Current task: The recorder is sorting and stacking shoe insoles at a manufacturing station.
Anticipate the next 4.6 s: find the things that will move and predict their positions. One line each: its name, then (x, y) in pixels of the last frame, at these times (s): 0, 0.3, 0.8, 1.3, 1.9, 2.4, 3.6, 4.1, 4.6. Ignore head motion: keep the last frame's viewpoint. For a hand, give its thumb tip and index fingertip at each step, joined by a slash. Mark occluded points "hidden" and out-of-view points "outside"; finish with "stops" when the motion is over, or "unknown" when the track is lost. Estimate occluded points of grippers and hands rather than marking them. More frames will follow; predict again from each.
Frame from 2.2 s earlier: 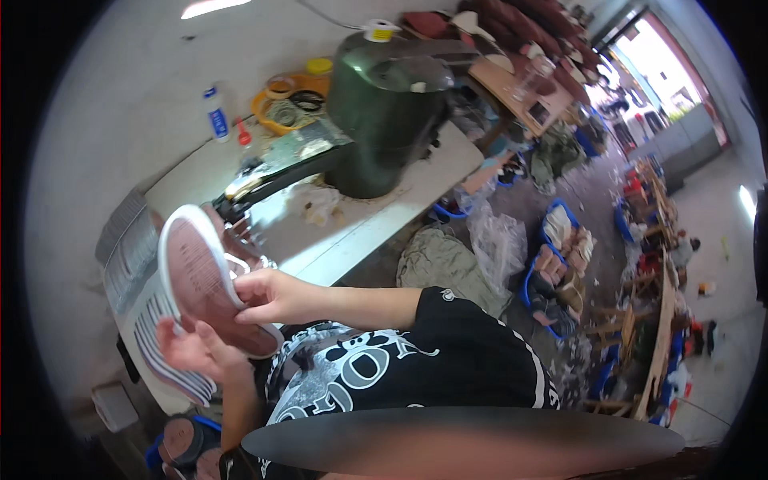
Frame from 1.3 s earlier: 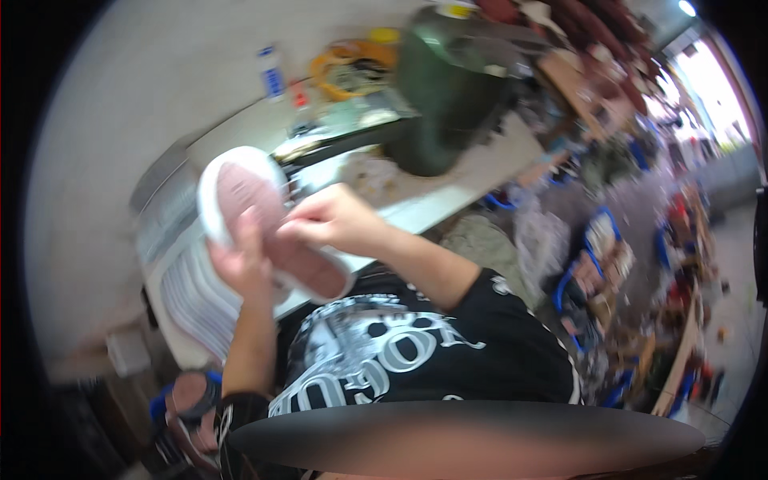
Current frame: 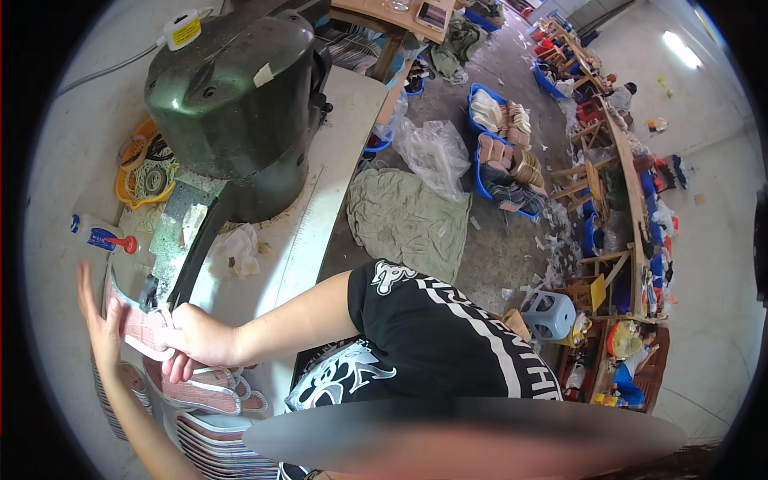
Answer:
pink insole with white edging: (138, 322) (141, 327) (151, 337) (143, 342) (147, 357) (143, 358) (200, 349) (170, 333) (165, 333)
left hand: (104, 291)/(85, 274) (138, 321)/(123, 311) (147, 313)/(136, 314) (145, 316)/(134, 324) (145, 324)/(144, 339) (144, 321)/(142, 336) (156, 319)/(178, 347) (152, 314)/(153, 305) (138, 324)/(129, 324)
right hand: (159, 335)/(161, 353) (148, 319)/(153, 343) (154, 322)/(161, 332) (156, 312)/(162, 327) (152, 311)/(157, 326) (154, 320)/(160, 333) (236, 356)/(227, 346) (169, 329)/(169, 332) (173, 359)/(176, 363)

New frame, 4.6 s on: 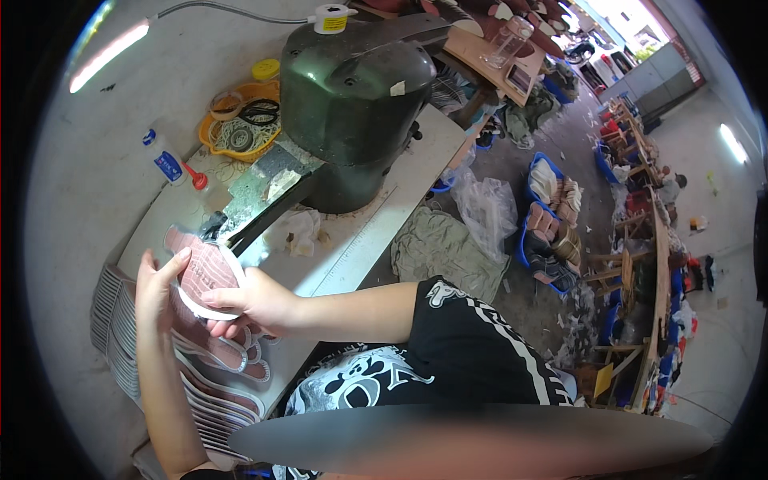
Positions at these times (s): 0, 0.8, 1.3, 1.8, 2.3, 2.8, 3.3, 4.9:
pink insole with white edging: (204, 271) (195, 261) (189, 306) (240, 285) (212, 262) (197, 351) (196, 332) (196, 332)
pink insole with white edging: hidden hidden hidden hidden hidden (193, 369) (203, 367) (186, 388)
left hand: (179, 253)/(164, 251) (195, 257)/(190, 240) (196, 261)/(192, 272) (218, 271)/(221, 307) (182, 227)/(187, 256) (229, 375)/(213, 380) (225, 371)/(223, 380) (159, 395)/(154, 375)
right hand: (207, 294)/(205, 301) (212, 257)/(202, 268) (207, 249)/(203, 260) (225, 280)/(217, 269) (238, 265)/(246, 283) (240, 359)/(222, 326) (240, 375)/(233, 373) (234, 417)/(238, 409)

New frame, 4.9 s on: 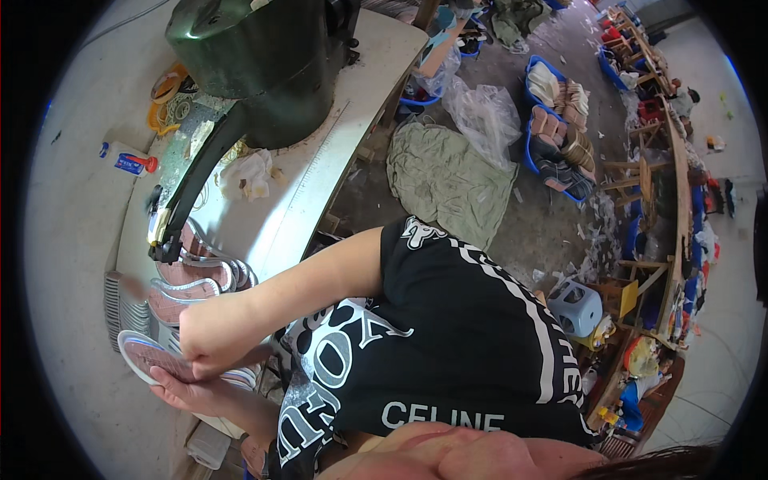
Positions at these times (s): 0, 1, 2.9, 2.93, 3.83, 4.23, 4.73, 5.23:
pink insole with white edging: (174, 364) (187, 237) (202, 286) (204, 280) (170, 239) (167, 238) (164, 250) (202, 257)
left hand: (152, 378)/(149, 361) (137, 230)/(145, 222) (157, 232)/(172, 252) (156, 230)/(174, 252) (148, 239)/(157, 233) (146, 239)/(132, 225) (146, 250)/(152, 250) (157, 241)/(186, 271)
right hand: (206, 383)/(210, 373) (209, 260)/(218, 275) (158, 229)/(166, 243) (159, 230)/(167, 244) (169, 237)/(172, 250) (167, 254)/(170, 268) (156, 234)/(162, 256) (180, 259)/(175, 251)

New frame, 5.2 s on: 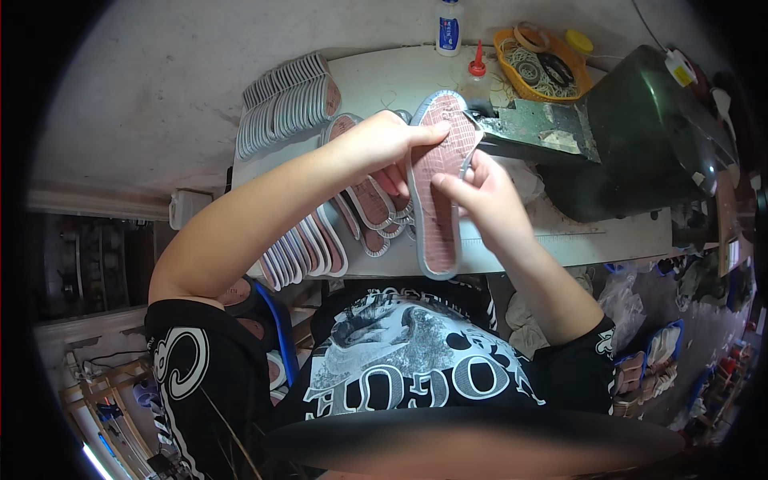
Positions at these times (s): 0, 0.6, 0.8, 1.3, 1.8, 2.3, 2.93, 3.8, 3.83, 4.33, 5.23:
pink insole with white edging: (440, 180) (451, 149) (420, 137) (372, 159) (376, 163) stops
pink insole with white edging: hidden hidden hidden (316, 186) (391, 204) (396, 243) (433, 156) (439, 150) (438, 150) (418, 154) (460, 195)
left hand: (449, 132)/(421, 170) (445, 107)/(417, 132) (404, 92)/(390, 123) (334, 222)/(322, 219) (356, 256)/(332, 240) (361, 223)/(377, 199) (405, 88)/(406, 86) (443, 120)/(447, 92) (438, 127)/(441, 101) (440, 120)/(419, 109) (454, 120)/(424, 157)
right hand: (447, 169)/(443, 154) (473, 198)/(460, 209) (433, 195)/(423, 207) (382, 229)/(392, 211) (385, 228)/(374, 206) (393, 280)/(381, 262) (468, 184)/(439, 202) (455, 146)/(434, 153) (456, 143)/(433, 151) (465, 135)/(433, 143) (469, 245)/(455, 231)

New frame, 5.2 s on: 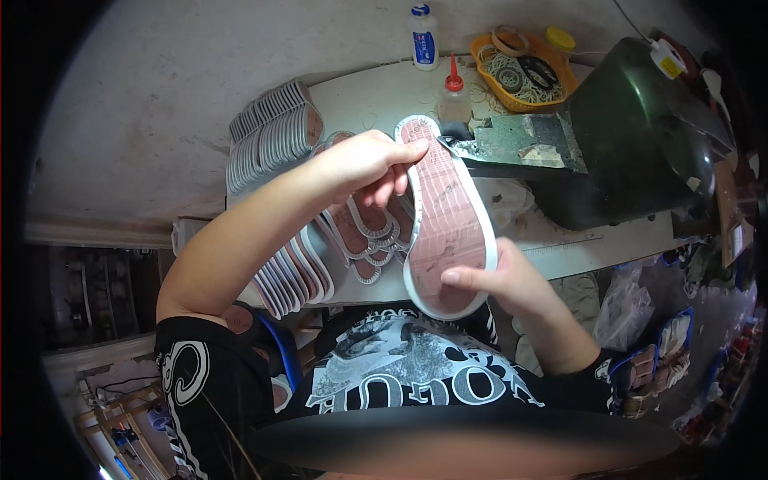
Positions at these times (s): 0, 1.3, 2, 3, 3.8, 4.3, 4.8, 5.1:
pink insole with white edging: (370, 214) (370, 214) (370, 214) (370, 214) (370, 214) (366, 172) (315, 176) (277, 258)
pink insole with white edging: (446, 216) (405, 154) (404, 208) (417, 163) (394, 256) (438, 248) (410, 253) (299, 210)
left hand: (429, 144)/(401, 187) (412, 135)/(413, 119) (422, 153)/(396, 182) (344, 104)/(349, 138) (345, 199)/(326, 201) (370, 166)/(353, 167) (329, 167)/(322, 156) (291, 262)/(276, 225)
right hand: (450, 276)/(438, 261) (429, 166)/(398, 176) (429, 169)/(415, 176) (442, 189)/(432, 210) (485, 317)/(491, 320) (501, 293)/(496, 305) (478, 288)/(477, 303) (350, 235)/(356, 207)

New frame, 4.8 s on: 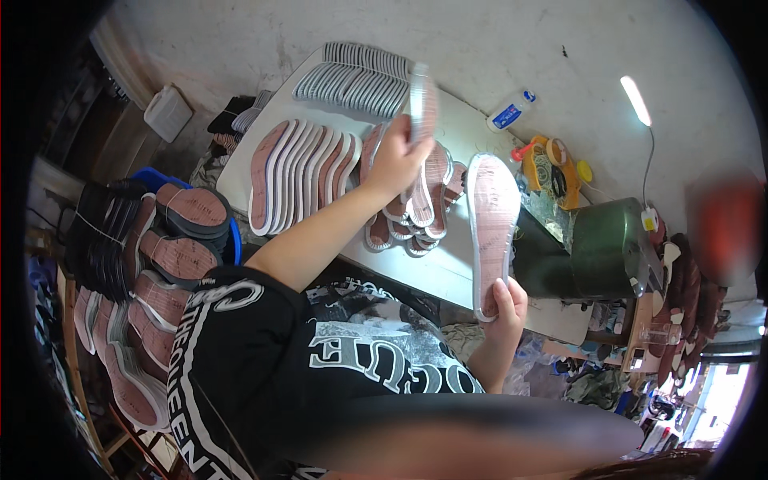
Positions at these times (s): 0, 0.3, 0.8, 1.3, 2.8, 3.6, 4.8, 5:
pink insole with white edging: (420, 142) (374, 174) (408, 187) (416, 193) (479, 187) (413, 200) (425, 217) (413, 191)
pink insole with white edging: (492, 234) (413, 153) (413, 153) (413, 153) (413, 153) (413, 153) (413, 153) hidden
left hand: (433, 144)/(427, 132) (379, 184)/(379, 149) (420, 220)/(424, 213) (432, 225)/(438, 218) (492, 148)/(478, 153) (409, 174)/(412, 145) (420, 221)/(427, 175) (378, 174)/(392, 156)
right hand: (499, 284)/(488, 296) (428, 199)/(438, 184) (444, 220)/(448, 217) (453, 216)/(451, 222) (503, 210)/(488, 212) (458, 215)/(435, 214) (471, 243)/(458, 241) (454, 190)/(447, 192)

